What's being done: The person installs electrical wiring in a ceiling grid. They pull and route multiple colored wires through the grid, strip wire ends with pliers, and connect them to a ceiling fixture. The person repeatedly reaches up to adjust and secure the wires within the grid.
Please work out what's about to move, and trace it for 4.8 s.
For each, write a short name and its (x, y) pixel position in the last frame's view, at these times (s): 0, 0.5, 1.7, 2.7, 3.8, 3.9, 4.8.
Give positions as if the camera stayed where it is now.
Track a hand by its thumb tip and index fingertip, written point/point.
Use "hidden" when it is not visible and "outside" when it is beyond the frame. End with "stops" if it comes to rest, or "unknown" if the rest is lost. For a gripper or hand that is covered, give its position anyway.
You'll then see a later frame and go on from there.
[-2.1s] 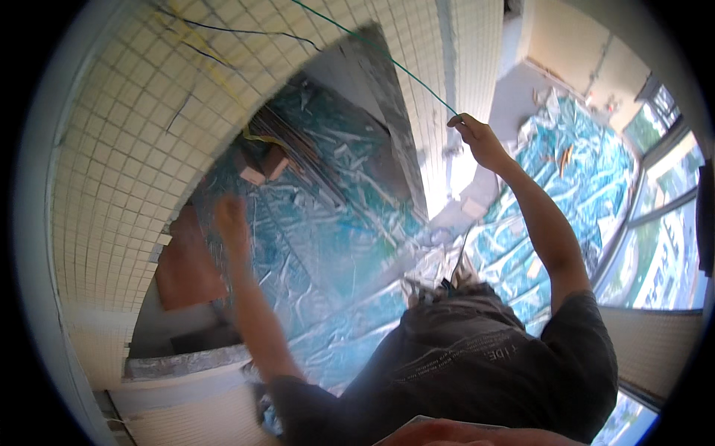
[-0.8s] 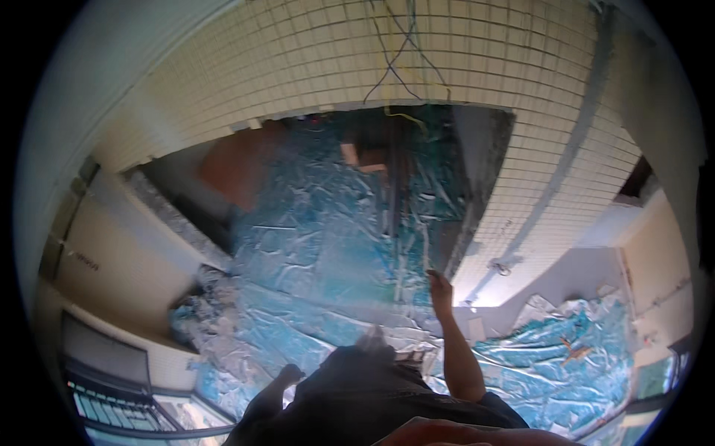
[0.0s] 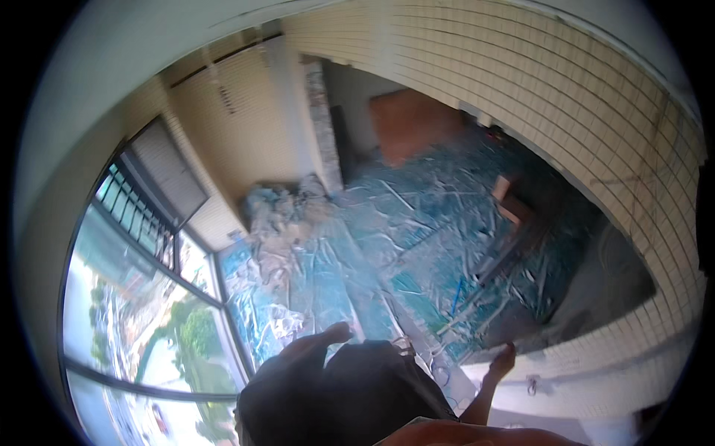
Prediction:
left hand: (353, 336)/(343, 336) (355, 325)/(348, 329) (371, 323)/(363, 328) (363, 339)/(358, 340) stops

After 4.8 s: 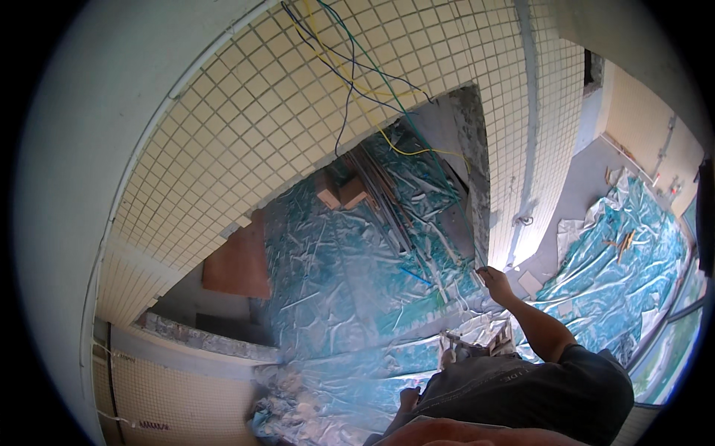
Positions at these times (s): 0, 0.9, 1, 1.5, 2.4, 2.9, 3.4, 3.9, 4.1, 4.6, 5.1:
long green wire: (409, 120) (408, 120) (409, 119) (407, 120) (411, 119) (428, 123) (454, 129) (456, 129) (454, 121) (375, 126) (375, 126)
long yellow wire: (368, 114) (368, 114) (368, 114) (368, 114) (368, 114) (368, 114) (368, 114) (364, 87) (358, 93) (295, 125) (307, 152)
left hand: (422, 386)/(420, 393) (424, 389)/(421, 389) (424, 388)/(420, 388) (425, 391)/(421, 388) (413, 374)/(413, 380) (385, 320)/(384, 326) (342, 124)/(333, 121) (311, 27)/(301, 33) (305, 25)/(296, 30) (290, 79)/(282, 75) (298, 102)/(291, 91)
right hand: (482, 272)/(479, 273) (479, 271)/(477, 270) (480, 271)/(478, 270) (479, 273)/(476, 273) (489, 275)/(487, 275) (512, 283)/(508, 280) (528, 291)/(524, 287) (540, 318)/(538, 311) (542, 315)/(550, 301) (521, 333)/(528, 327) (519, 352)/(522, 352)

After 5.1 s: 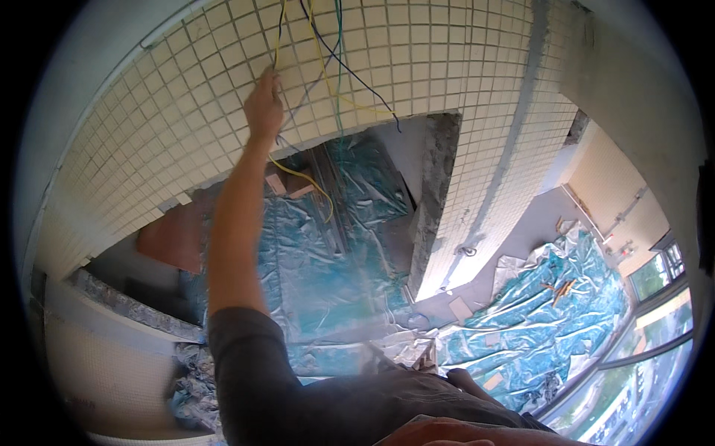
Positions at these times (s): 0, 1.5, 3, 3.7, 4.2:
long yellow wire: (268, 139) (287, 163) (241, 204) (206, 148) (228, 162)
bunch of blue and yellow wires: (332, 58) (332, 58) (332, 58) (343, 59) (345, 22)
left hand: (274, 81)/(271, 66) (284, 155)/(297, 153) (239, 232)/(249, 237) (176, 276)/(184, 281) (196, 271)/(201, 273)
right hand: (443, 380)/(446, 380) (456, 387)/(457, 385) (410, 188)/(413, 173) (352, 90)/(365, 86) outside

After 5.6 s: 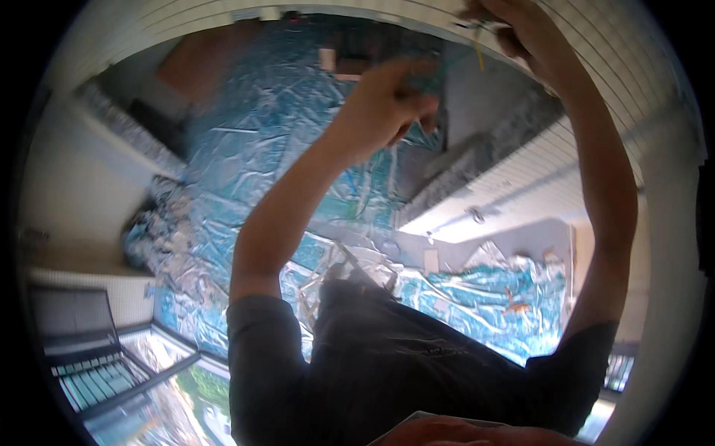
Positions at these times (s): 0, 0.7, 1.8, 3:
long green wire: hidden outside hidden (506, 93)
bunch of blue and yellow wires: (478, 29) outside outside outside
left hand: (431, 106)/(436, 88) (134, 8)/(134, 7) unknown
right hand: outside/(475, 12) outside outside (518, 169)/(515, 163)

